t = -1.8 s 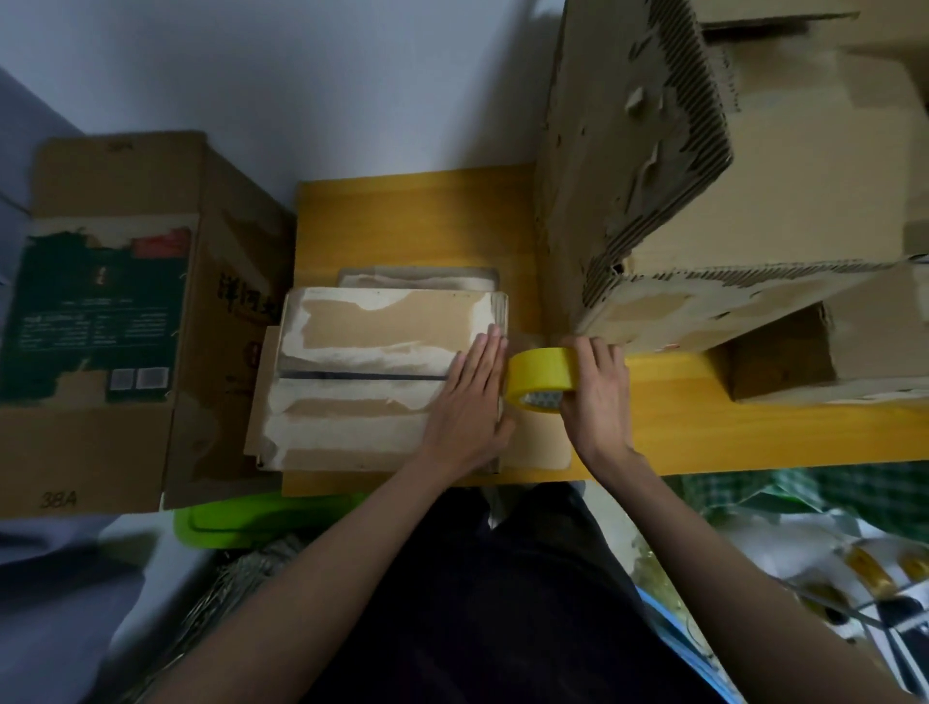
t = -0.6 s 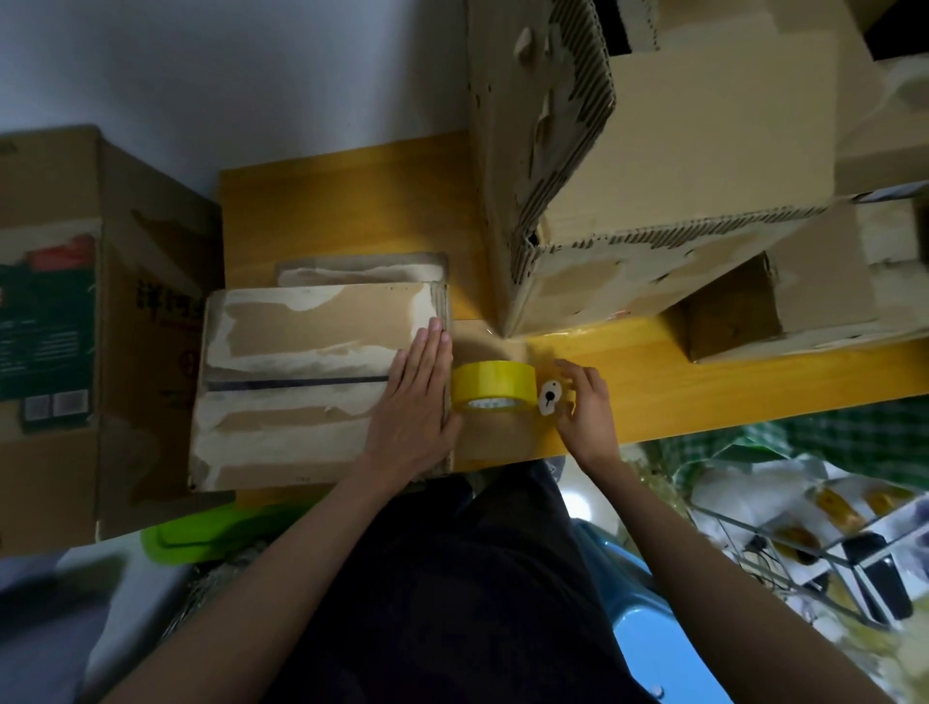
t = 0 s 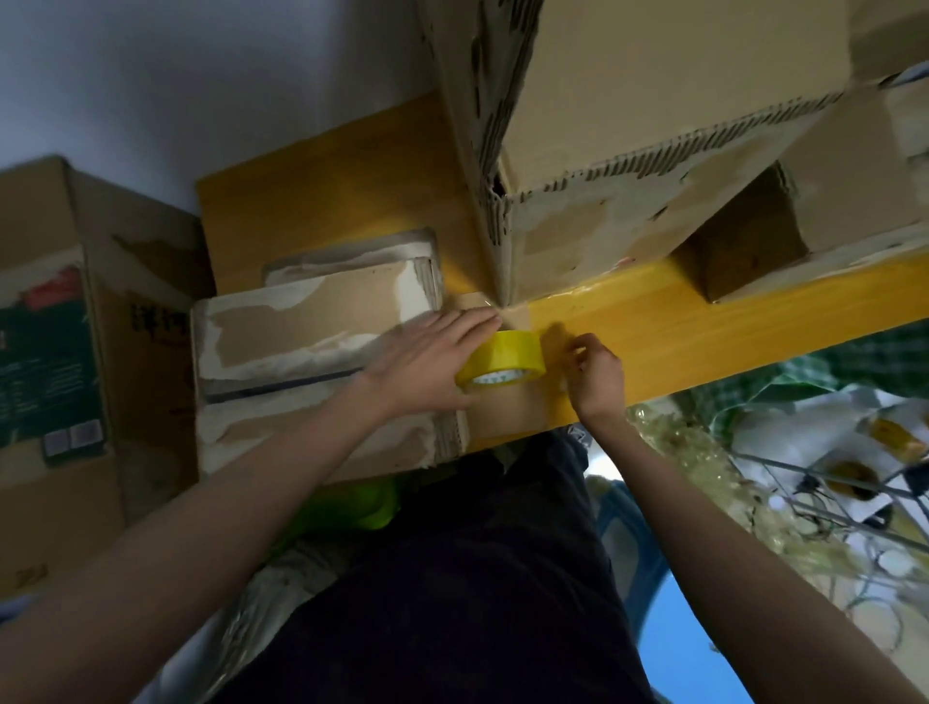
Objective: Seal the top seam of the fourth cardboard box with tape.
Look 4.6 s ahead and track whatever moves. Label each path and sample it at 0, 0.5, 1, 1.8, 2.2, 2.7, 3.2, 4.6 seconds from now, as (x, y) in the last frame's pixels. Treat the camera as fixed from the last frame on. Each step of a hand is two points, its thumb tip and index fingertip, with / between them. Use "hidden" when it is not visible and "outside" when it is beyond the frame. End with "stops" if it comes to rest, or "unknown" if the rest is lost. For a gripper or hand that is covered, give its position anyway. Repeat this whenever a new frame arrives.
small white oval cutter: (549, 367) (539, 372) (496, 369) (480, 358) (478, 373) (572, 357) (564, 329) (564, 329)
left hand: (482, 397)/(497, 313) (496, 352)/(493, 349) (501, 341)/(499, 346) (493, 328)/(486, 343) (489, 335)/(486, 346) (497, 344)/(498, 332) (488, 334)/(492, 326) (510, 345)/(487, 317)
right hand: (573, 358)/(571, 354) (536, 376)/(529, 349) (479, 368)/(490, 361) (465, 356)/(479, 352) (472, 377)/(473, 370) (584, 364)/(570, 350) (514, 370)/(504, 326) (511, 405)/(550, 363)

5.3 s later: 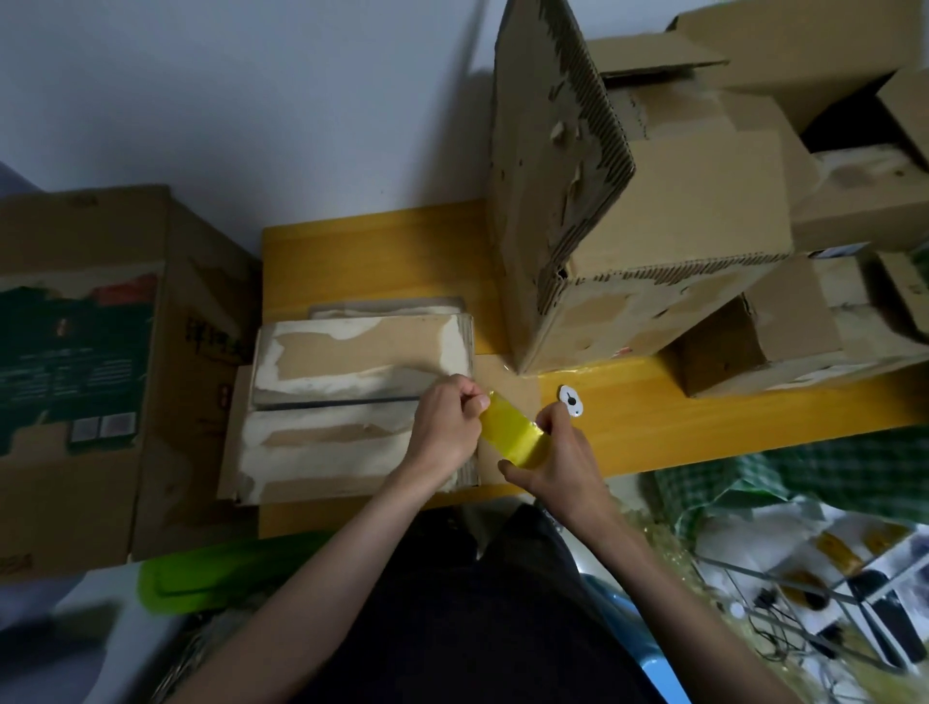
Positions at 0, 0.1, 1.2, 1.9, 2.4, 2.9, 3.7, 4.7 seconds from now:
yellow tape roll: (512, 431) (506, 428) (554, 450) (526, 444) (512, 432) (537, 436) (514, 411) (507, 386)
small cardboard box with torn white patches: (359, 405) (359, 405) (367, 399) (373, 353) stops
left hand: (480, 392)/(485, 398) (472, 396)/(479, 403) (486, 468)/(484, 430) (490, 391)/(504, 378) (485, 359)/(486, 359) (456, 272)/(457, 269) (463, 272)/(461, 271) (436, 259)/(444, 267)
right hand: (499, 465)/(536, 432) (483, 454)/(521, 433) (539, 392)/(546, 402) (503, 376)/(519, 393) (504, 380)/(505, 352) (525, 396)/(540, 386) (491, 367)/(508, 357) (495, 350)/(506, 338)

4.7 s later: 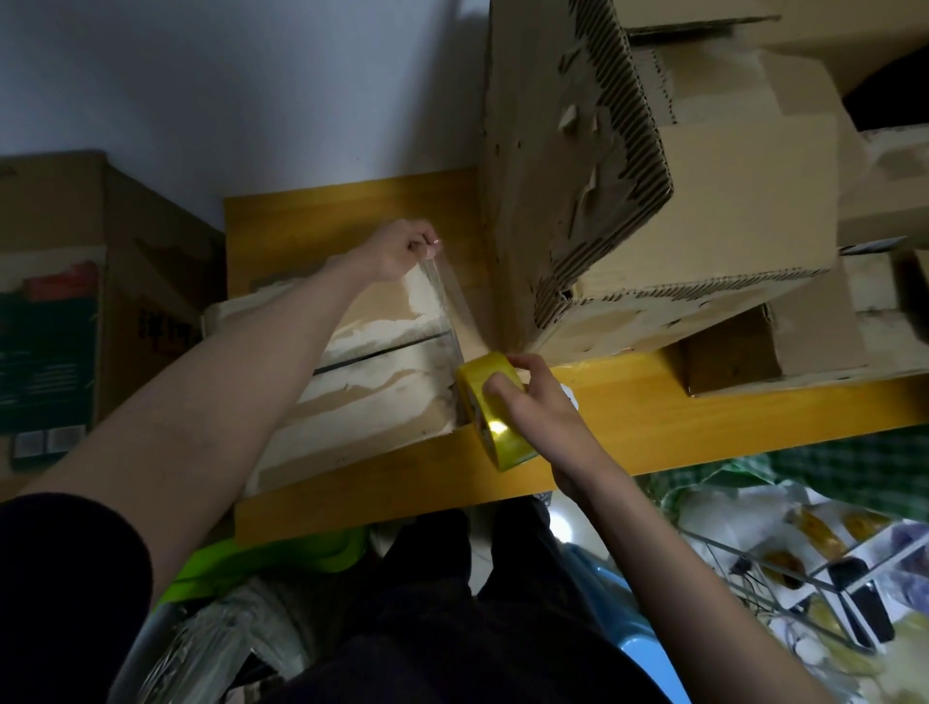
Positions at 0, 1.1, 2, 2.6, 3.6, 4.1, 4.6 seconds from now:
yellow tape roll: (498, 411) (505, 485) (492, 464) (495, 456) (489, 457) (491, 458) (502, 472)
small white oval cutter: (570, 398) (570, 398) (570, 398) (570, 398) (544, 393) (519, 430) (496, 430)
left hand: (420, 249)/(429, 256) (458, 312)/(442, 261) (480, 368)/(456, 303) (484, 364)/(461, 297) (464, 362)/(454, 322) (488, 452)/(490, 458) (494, 458)/(503, 469)
right hand: (485, 376)/(498, 355) (498, 445)/(508, 432) (484, 427)/(483, 441) (490, 437)/(488, 451) (543, 397)/(541, 387) (510, 433)/(511, 424) (494, 434)/(494, 426)

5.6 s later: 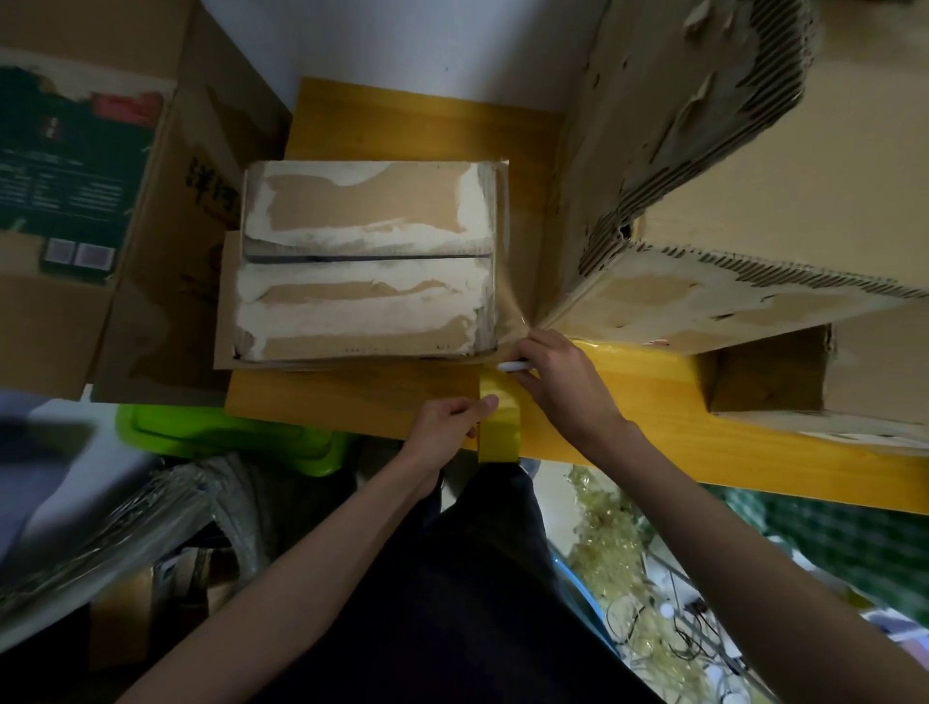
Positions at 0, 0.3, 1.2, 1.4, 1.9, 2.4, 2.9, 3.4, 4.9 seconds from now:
yellow tape roll: (498, 415) (496, 413) (506, 422) (519, 429) (542, 439) (546, 410) (560, 338) (582, 377) (561, 372)
small white oval cutter: (514, 366) (533, 351) (603, 379) stops
left hand: (496, 394)/(493, 419) (492, 393)/(494, 414) (499, 396)/(501, 415) (509, 400)/(508, 422) (543, 371)/(542, 360) (551, 320)/(552, 324) (557, 259)/(559, 265) (544, 305)/(554, 295) (502, 343)/(493, 328)
right hand: (513, 374)/(512, 367) (530, 356)/(526, 344) (481, 381)/(479, 371) (499, 388)/(498, 379) (532, 383)/(515, 374) (535, 335)/(525, 332) (530, 296)/(560, 262) (552, 324)/(566, 322) (535, 405)/(533, 385)

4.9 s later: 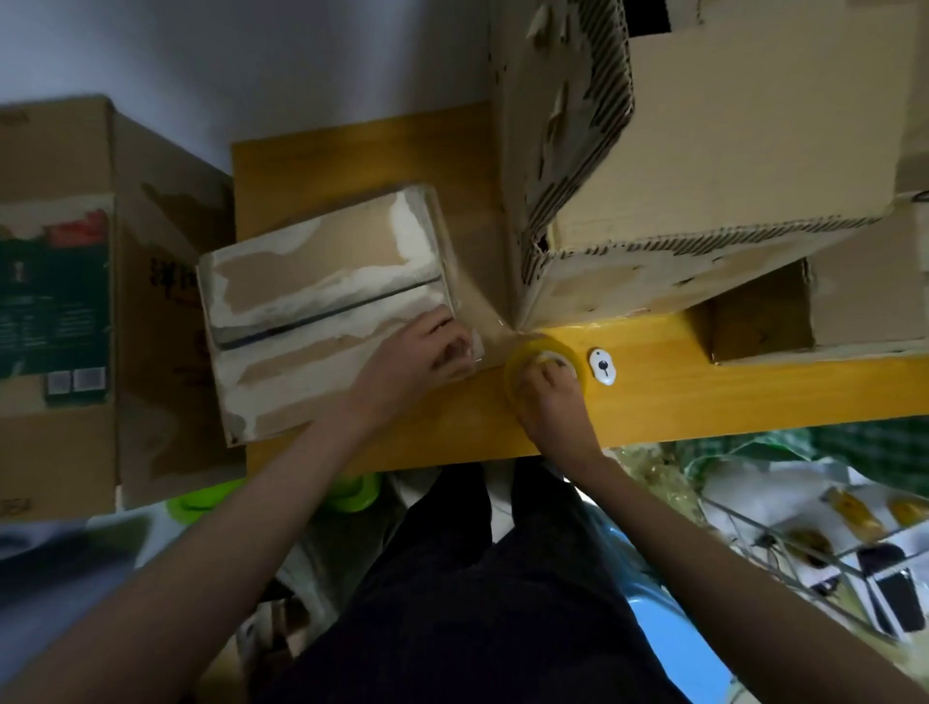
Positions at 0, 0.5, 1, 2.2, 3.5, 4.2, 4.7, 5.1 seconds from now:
yellow tape roll: (543, 372) (537, 370) (537, 370) (537, 370) (538, 360) (521, 429) (443, 426) (411, 412)
small cardboard box with torn white patches: (334, 312) (335, 309) (339, 313) (337, 298) (389, 282) (374, 287) stops
left hand: (474, 363)/(462, 349) (463, 341)/(467, 342) (418, 200)/(421, 204) (382, 203)/(373, 163) (301, 333)/(286, 299) (493, 390)/(512, 357) (421, 398)/(431, 375) (389, 389)/(386, 354)
right hand: (528, 407)/(522, 389) (458, 351)/(465, 354) (463, 351)/(464, 358) (467, 325)/(468, 337) (548, 406)/(533, 379) (520, 458)/(530, 445) (454, 449)/(456, 434) (425, 445)/(428, 429)

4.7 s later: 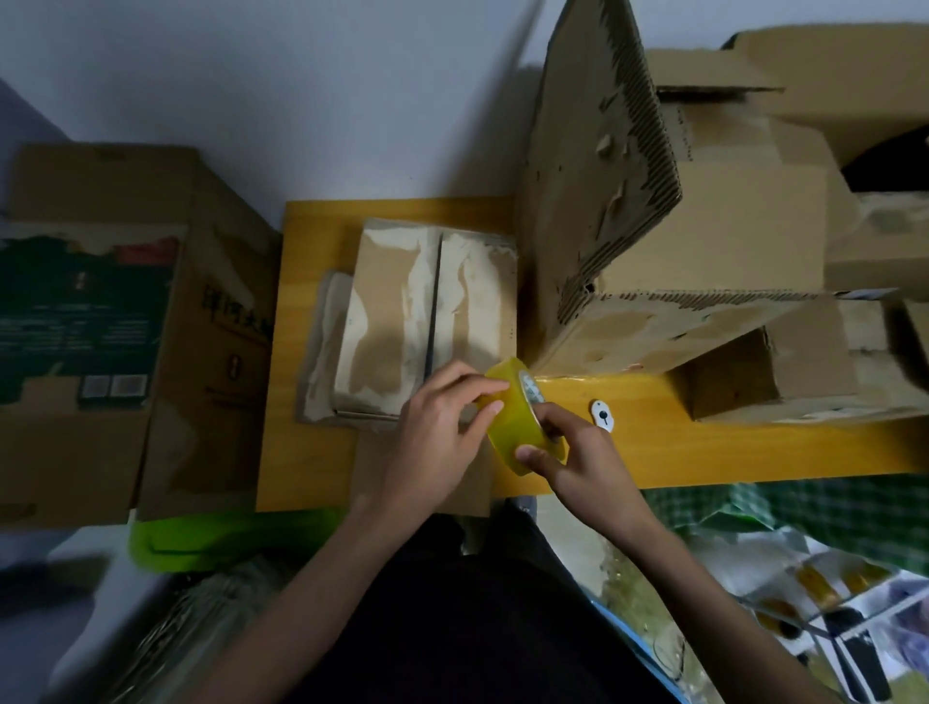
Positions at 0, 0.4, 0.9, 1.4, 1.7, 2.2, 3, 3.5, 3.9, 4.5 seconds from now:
yellow tape roll: (520, 417) (495, 403) (509, 398) (515, 402) (532, 399) (479, 430) (445, 419) (437, 419) (445, 415) (566, 431)
left hand: (496, 397)/(502, 381) (466, 391)/(467, 361) (464, 405)/(460, 367) (465, 394)/(464, 376) (451, 392)/(462, 372) (418, 369)/(417, 370) (337, 399)/(321, 401) (341, 398)/(301, 388) (402, 443)/(357, 388) (402, 455)/(360, 389)
right hand: (513, 448)/(516, 435) (491, 441)/(496, 426) (493, 444)/(494, 405) (491, 446)/(494, 405) (493, 424)/(502, 386) (476, 390)/(481, 410) (435, 401)/(467, 406) (423, 403)/(459, 395) (419, 415)/(465, 400) (533, 415)/(570, 387)

